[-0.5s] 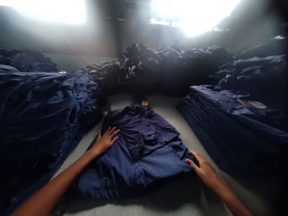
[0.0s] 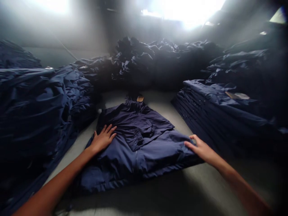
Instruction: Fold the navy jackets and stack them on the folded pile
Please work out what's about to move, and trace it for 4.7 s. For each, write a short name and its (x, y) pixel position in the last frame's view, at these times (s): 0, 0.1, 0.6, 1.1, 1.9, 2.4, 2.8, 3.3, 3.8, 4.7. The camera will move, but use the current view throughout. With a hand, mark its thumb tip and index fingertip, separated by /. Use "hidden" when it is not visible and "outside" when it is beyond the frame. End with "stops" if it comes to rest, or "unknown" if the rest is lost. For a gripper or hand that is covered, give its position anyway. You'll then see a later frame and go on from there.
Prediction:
navy hooded jacket: (137, 146) (137, 149) (138, 141) (137, 148) (139, 150) (140, 145) (137, 139) (137, 140) (137, 140) (137, 134)
left hand: (115, 134)/(116, 127) (114, 136)/(115, 129) (128, 126)/(129, 121) (129, 127)/(130, 122) (131, 129)/(132, 124) (130, 124)/(132, 124) (128, 102)/(125, 103) (128, 105)/(127, 99) (130, 100)/(129, 99) (133, 107)/(140, 110)
right hand: (186, 143)/(188, 143) (190, 152)/(194, 149) (152, 129)/(150, 123) (154, 131)/(152, 125) (156, 132)/(154, 128) (153, 125)/(153, 119) (138, 107)/(137, 107) (142, 107)/(143, 104) (142, 107)/(142, 105) (142, 106)/(140, 99)

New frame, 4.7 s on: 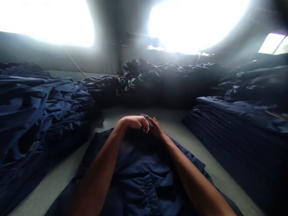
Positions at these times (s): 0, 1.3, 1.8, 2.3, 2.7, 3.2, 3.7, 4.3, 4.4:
navy hooded jacket: (142, 171) (150, 179) outside outside (141, 203) (146, 184) (146, 215) (145, 191) (145, 191)
left hand: (137, 129)/(147, 133) (153, 120)/(157, 122) (117, 172)/(127, 164) (111, 164)/(116, 159) (106, 147)/(114, 145) (103, 107)/(109, 104) (85, 193)/(91, 195) (115, 153)/(120, 150) (114, 150)/(120, 147)

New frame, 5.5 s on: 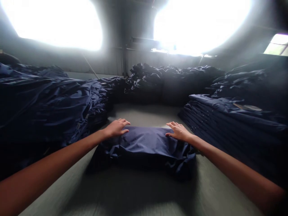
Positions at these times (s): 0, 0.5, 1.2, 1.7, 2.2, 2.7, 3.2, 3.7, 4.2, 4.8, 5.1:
navy hooded jacket: (145, 149) (145, 142) (150, 159) (146, 162) (149, 140) (145, 150) (145, 152) (146, 152) (147, 152) (144, 135) (146, 135)
left hand: (128, 131)/(130, 126) (127, 123)/(129, 123) (126, 139)/(129, 134) (122, 149)/(122, 146) (134, 98)/(132, 90) (132, 134)/(133, 129) (134, 123)/(134, 120) (135, 123)/(135, 120) (137, 128)/(137, 122) (139, 154)/(138, 150) (131, 158)/(136, 146)
right hand: (167, 134)/(166, 126) (171, 124)/(171, 124) (177, 145)/(175, 137) (184, 151)/(181, 152) (171, 100)/(171, 94) (165, 131)/(165, 127) (162, 123)/(161, 121) (163, 122)/(162, 121) (160, 125)/(161, 123) (157, 141)/(158, 141) (160, 155)/(159, 154)

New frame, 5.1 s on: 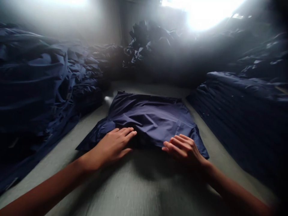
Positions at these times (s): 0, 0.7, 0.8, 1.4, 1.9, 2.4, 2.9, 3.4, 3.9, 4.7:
navy hooded jacket: (148, 122) (151, 115) (151, 117) (148, 122) (148, 111) (155, 106) (152, 133) (151, 131) (149, 129) (148, 127)
left hand: (130, 147)/(136, 134) (119, 118)/(119, 113) (120, 110)/(115, 106) (130, 146)/(136, 137) (133, 128)/(138, 125) (147, 74)/(148, 82) (126, 125)/(132, 119) (136, 112)/(140, 107) (138, 108)/(139, 104) (140, 109)/(139, 104)
right hand: (164, 147)/(164, 145) (190, 121)/(183, 117) (190, 116)/(187, 111) (163, 146)/(159, 131) (163, 126)/(156, 119) (183, 88)/(180, 94) (183, 131)/(180, 123) (173, 116)/(171, 110) (167, 111)/(166, 107) (167, 111)/(166, 107)

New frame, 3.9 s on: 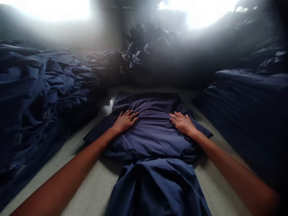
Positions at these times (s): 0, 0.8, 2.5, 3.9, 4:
navy hooded jacket: (151, 141) (150, 139) (150, 136) (140, 134) (141, 134)
left hand: (138, 117)/(138, 112) (139, 119)/(138, 113) (137, 119)/(137, 113) (180, 120)/(182, 114) (179, 121)/(181, 114)
right hand: (171, 118)/(169, 113) (171, 120)/(169, 114) (199, 110)/(192, 110) (185, 120)/(181, 111) (186, 120)/(181, 111)

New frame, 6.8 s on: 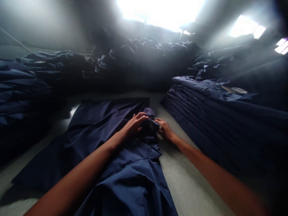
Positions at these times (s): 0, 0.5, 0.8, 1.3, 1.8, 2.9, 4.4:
left hand: (143, 127)/(149, 120) (145, 127)/(149, 117) (142, 127)/(151, 116) (141, 126)/(149, 122) (144, 125)/(151, 115) (142, 124)/(148, 113) (143, 127)/(147, 122)
right hand: (155, 129)/(151, 125) (166, 112)/(164, 111) (157, 117)/(156, 117) (155, 124)/(154, 121) (165, 111)/(164, 112) (172, 111)/(171, 109) (152, 127)/(148, 118)

